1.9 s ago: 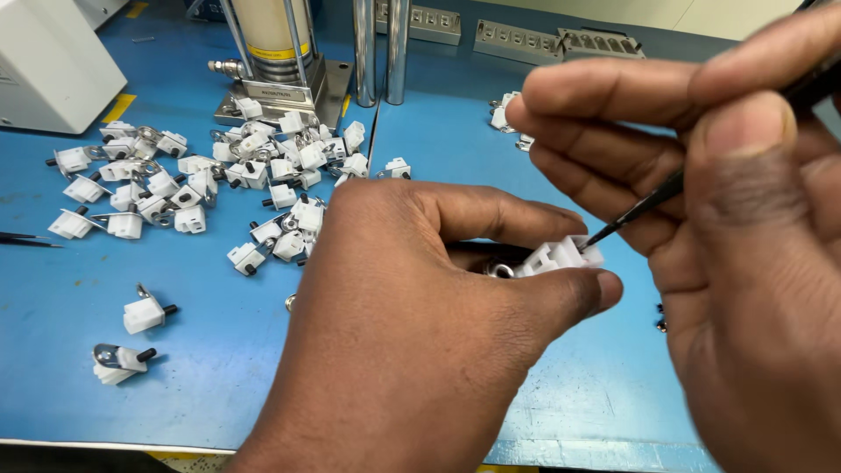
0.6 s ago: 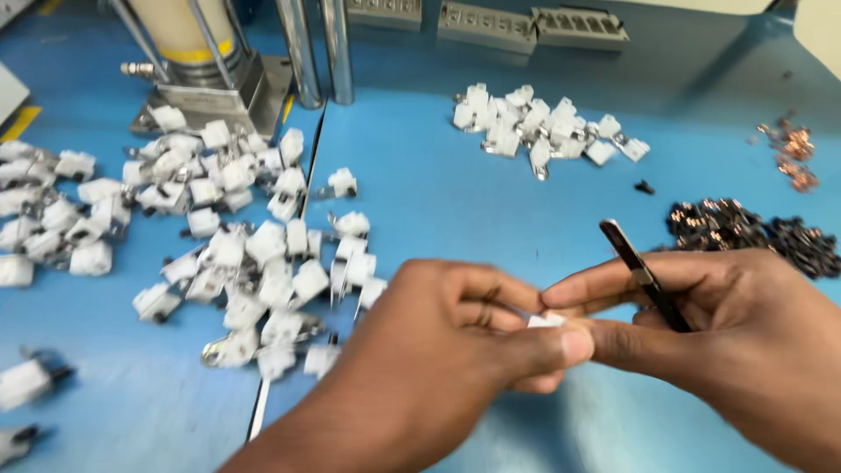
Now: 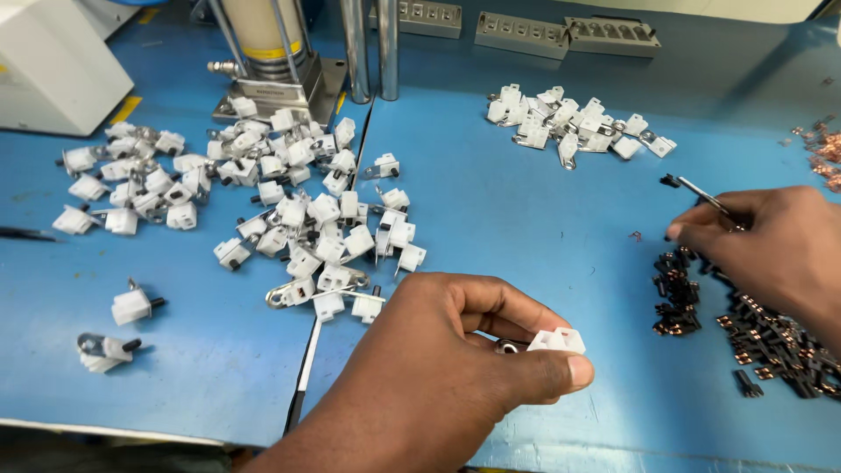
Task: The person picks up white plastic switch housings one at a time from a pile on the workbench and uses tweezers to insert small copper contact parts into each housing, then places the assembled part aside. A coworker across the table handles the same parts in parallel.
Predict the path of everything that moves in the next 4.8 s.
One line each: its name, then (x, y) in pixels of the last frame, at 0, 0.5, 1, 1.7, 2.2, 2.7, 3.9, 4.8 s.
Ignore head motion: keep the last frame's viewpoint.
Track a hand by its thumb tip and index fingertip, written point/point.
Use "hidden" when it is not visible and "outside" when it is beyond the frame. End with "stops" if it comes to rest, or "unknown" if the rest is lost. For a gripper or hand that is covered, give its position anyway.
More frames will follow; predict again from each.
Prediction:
black metal tweezers: (720, 208) (676, 232) (657, 201) (661, 195) (628, 194) (625, 188) (566, 252) (618, 152)
white switch housing with metal tab: (555, 343) (544, 295) (535, 252) (479, 250) (468, 256) (461, 258) (481, 280) (541, 248)
small black plastic plunger: hidden (591, 233) (624, 201) (562, 223) (540, 234) (530, 217) hidden hidden
small copper contact: (636, 235) hidden hidden (589, 220) (563, 233) hidden hidden hidden
left hand: (579, 371)/(556, 364) (605, 242)/(595, 262) (614, 212)/(604, 229) (545, 240)/(553, 245) (524, 254)/(532, 260) (529, 230)/(530, 248) (498, 303)/(494, 274) (564, 251)/(555, 231)
right hand: (660, 247)/(671, 244) (630, 238)/(603, 253) (626, 216)/(631, 220) (631, 179)/(588, 230) (607, 208)/(581, 255) (592, 217)/(571, 230) (524, 261)/(536, 239) (662, 61)/(605, 72)

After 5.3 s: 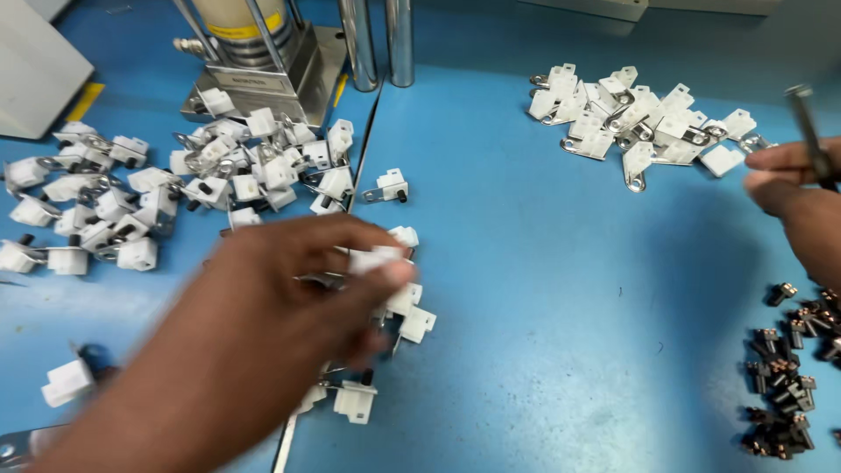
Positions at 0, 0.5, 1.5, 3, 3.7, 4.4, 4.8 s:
black metal tweezers: (817, 151) (669, 368) (818, 257) hidden (671, 142) (775, 312) outside
white switch housing with metal tab: (721, 160) (563, 384) (574, 436) (556, 442) hidden hidden hidden
white switch housing with metal tab: hidden hidden hidden hidden (585, 182) (502, 441) (583, 352)
left hand: (409, 289)/(395, 295) (599, 404)/(566, 358) outside/(589, 439) outside/(569, 446) (477, 262)/(440, 203) outside/(539, 456) (620, 420)/(590, 369)
right hand: (755, 180)/(768, 169) (667, 394)/(662, 361) (739, 287)/(752, 285) unknown

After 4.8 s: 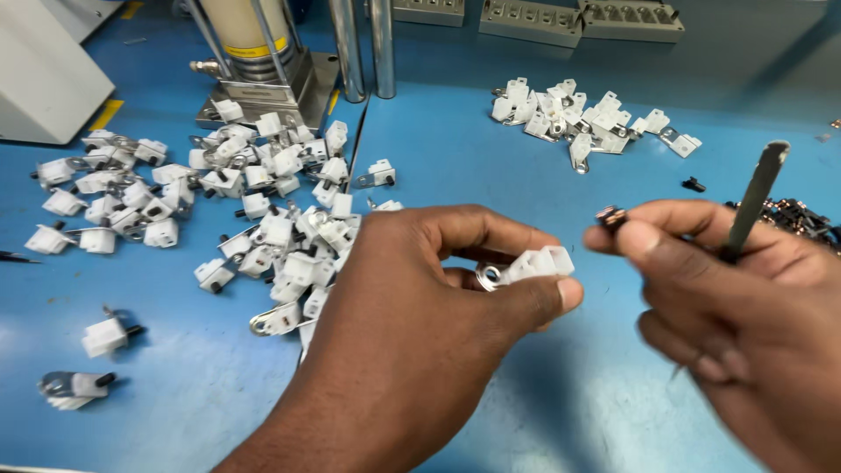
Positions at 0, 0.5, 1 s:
black metal tweezers: (742, 226) (679, 237) (682, 270)
white switch housing with metal tab: (536, 265) (502, 236) (477, 306)
black plunger with copper contact: (611, 219) (541, 242) (539, 298)
left hand: (562, 301)/(544, 285) (538, 248)/(518, 249) (503, 348)/(486, 317)
right hand: (628, 229)/(609, 228) (583, 247)/(585, 238) (591, 307)/(589, 274)

